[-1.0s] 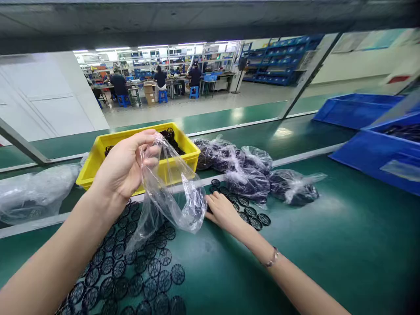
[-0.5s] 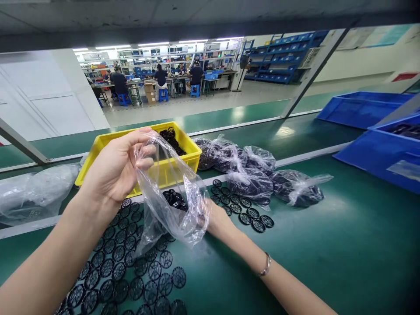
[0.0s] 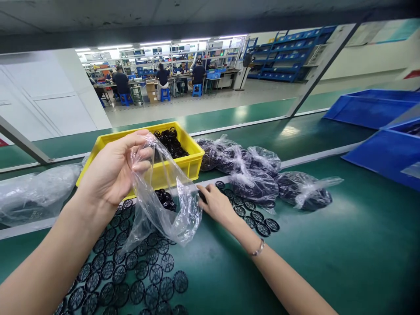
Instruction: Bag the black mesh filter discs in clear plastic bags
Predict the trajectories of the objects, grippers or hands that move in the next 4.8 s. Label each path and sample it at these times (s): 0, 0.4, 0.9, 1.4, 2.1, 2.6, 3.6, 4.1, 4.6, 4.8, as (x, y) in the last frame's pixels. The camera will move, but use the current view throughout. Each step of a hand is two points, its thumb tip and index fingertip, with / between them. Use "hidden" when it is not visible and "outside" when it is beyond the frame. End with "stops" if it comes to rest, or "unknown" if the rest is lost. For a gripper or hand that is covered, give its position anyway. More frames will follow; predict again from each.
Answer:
clear plastic bag: (163, 197) (186, 205) (213, 203) (212, 210) (207, 211) (212, 215) (202, 209) (202, 209) (199, 209) (198, 209)
handful of black mesh discs: (202, 196) (235, 163) hidden hidden hidden hidden hidden hidden hidden hidden
stack of black mesh discs: (268, 227) (268, 227) (268, 227) (275, 234) (270, 222) (279, 211) (250, 211) (243, 202) (237, 217) (232, 215)
left hand: (149, 143)/(146, 130) (178, 146)/(176, 135) (196, 151)/(195, 138) (200, 161)/(202, 154) (193, 163)/(195, 156) (202, 164)/(201, 157) (187, 162)/(187, 154) (186, 161)/(187, 154) (184, 161)/(184, 155) (184, 161)/(184, 154)
right hand: (200, 201)/(198, 195) (223, 171)/(217, 159) (282, 208)/(268, 201) (271, 236)/(266, 228) (264, 224)/(259, 217) (267, 211)/(263, 203) (245, 212)/(243, 205) (241, 205)/(238, 196) (234, 218)/(229, 210) (229, 217)/(224, 210)

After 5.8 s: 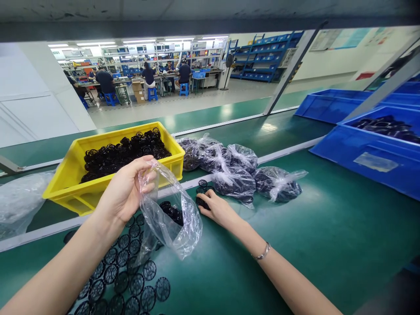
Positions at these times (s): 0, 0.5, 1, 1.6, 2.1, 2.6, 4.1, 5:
clear plastic bag: (167, 214) (168, 231) (161, 222) (163, 219) (166, 220) (170, 235) (206, 253) (205, 270)
stack of black mesh discs: (203, 203) (178, 203) hidden hidden hidden hidden hidden hidden
few black mesh discs: (203, 185) (203, 186) (203, 187) (205, 196) (207, 175) hidden hidden hidden
left hand: (155, 165)/(152, 158) (167, 164)/(163, 157) (149, 170)/(145, 161) (147, 170)/(146, 161) (155, 162)/(154, 155) (164, 157)/(158, 146) (232, 276)/(216, 201) (226, 233)/(214, 206)
right hand: (200, 206)/(197, 198) (168, 211)/(164, 197) (213, 191)/(209, 185) (202, 197)/(204, 193) (204, 176)/(203, 171) (190, 216)/(180, 207) (198, 215)/(181, 206) (208, 221)/(190, 203)

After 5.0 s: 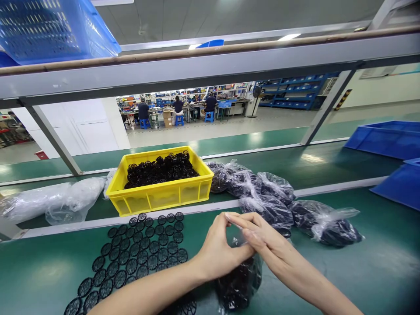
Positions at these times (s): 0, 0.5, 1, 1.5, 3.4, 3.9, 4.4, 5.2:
bundle of empty plastic bags: (76, 199) (76, 199) (76, 199) (76, 199) (87, 198) (92, 208) (92, 207) (88, 204)
left hand: (259, 247)/(247, 222) (255, 244)/(244, 243) (245, 232)/(238, 237) (244, 235)/(240, 232) (95, 202)/(90, 197) (88, 208)/(86, 202) (80, 220)/(82, 216) (88, 210)/(87, 199)
right hand: (241, 230)/(223, 216) (249, 225)/(232, 216) (254, 243)/(241, 243) (248, 250)/(239, 253) unknown

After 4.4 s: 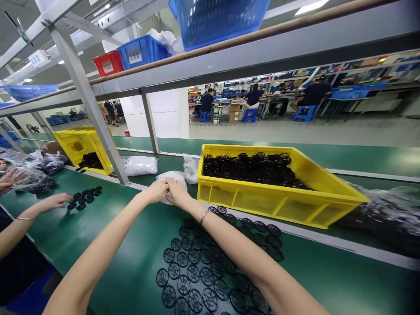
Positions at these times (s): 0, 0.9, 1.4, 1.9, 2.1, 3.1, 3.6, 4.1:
crumpled clear plastic bag: hidden (196, 168) (209, 182) (218, 154) (254, 180) (198, 157) (171, 145) (172, 146)
small clear plastic wrapper: hidden (220, 137) (222, 141) hidden hidden (253, 168) stops
left hand: (174, 190)/(174, 187) (179, 184)/(178, 175) (205, 188)/(202, 181) (208, 161)/(204, 162) (241, 177)/(234, 179) unknown
right hand: (167, 197)/(163, 181) (204, 147)/(201, 157) (222, 143)/(220, 156) unknown

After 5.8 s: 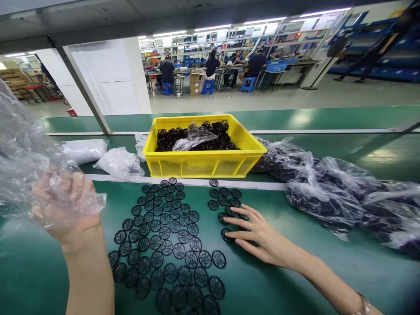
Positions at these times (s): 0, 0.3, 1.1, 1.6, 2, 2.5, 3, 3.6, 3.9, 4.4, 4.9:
crumpled clear plastic bag: hidden (33, 152) (12, 157) (7, 160) outside (1, 185) outside outside outside outside outside
right hand: (236, 243)/(223, 238) (225, 275)/(210, 261) (203, 223)/(189, 215) (200, 240)/(185, 231) (196, 234)/(183, 226) (217, 252)/(200, 241) (220, 263)/(203, 256) (230, 314)/(204, 295) (225, 295)/(203, 286) (202, 286)/(186, 267) (208, 311)/(191, 292)

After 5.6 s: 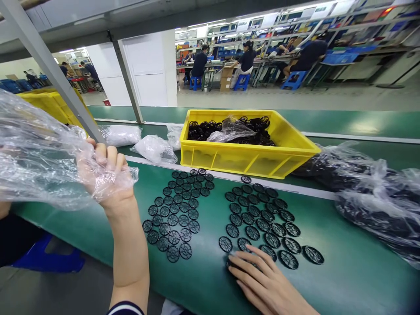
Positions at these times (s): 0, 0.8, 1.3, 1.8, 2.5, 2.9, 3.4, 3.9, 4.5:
crumpled clear plastic bag: (52, 157) (43, 156) (48, 159) (66, 159) (77, 165) (80, 162) (79, 162) (71, 161) (42, 172)
left hand: (86, 146)/(92, 143) (77, 146)/(84, 145) (77, 141)/(85, 144) (83, 143)/(94, 139) (88, 145)/(97, 139) (91, 144)/(99, 138) (94, 145)/(99, 139) (95, 143)/(99, 139) (85, 147)/(90, 144)
right hand: (237, 280)/(223, 267) (204, 268)/(187, 254) (193, 232)/(183, 221) (201, 214)/(193, 204) (221, 201)/(216, 197) (209, 183)/(204, 178) (203, 176)/(197, 171) (200, 182)/(195, 178) (176, 180)/(181, 170)

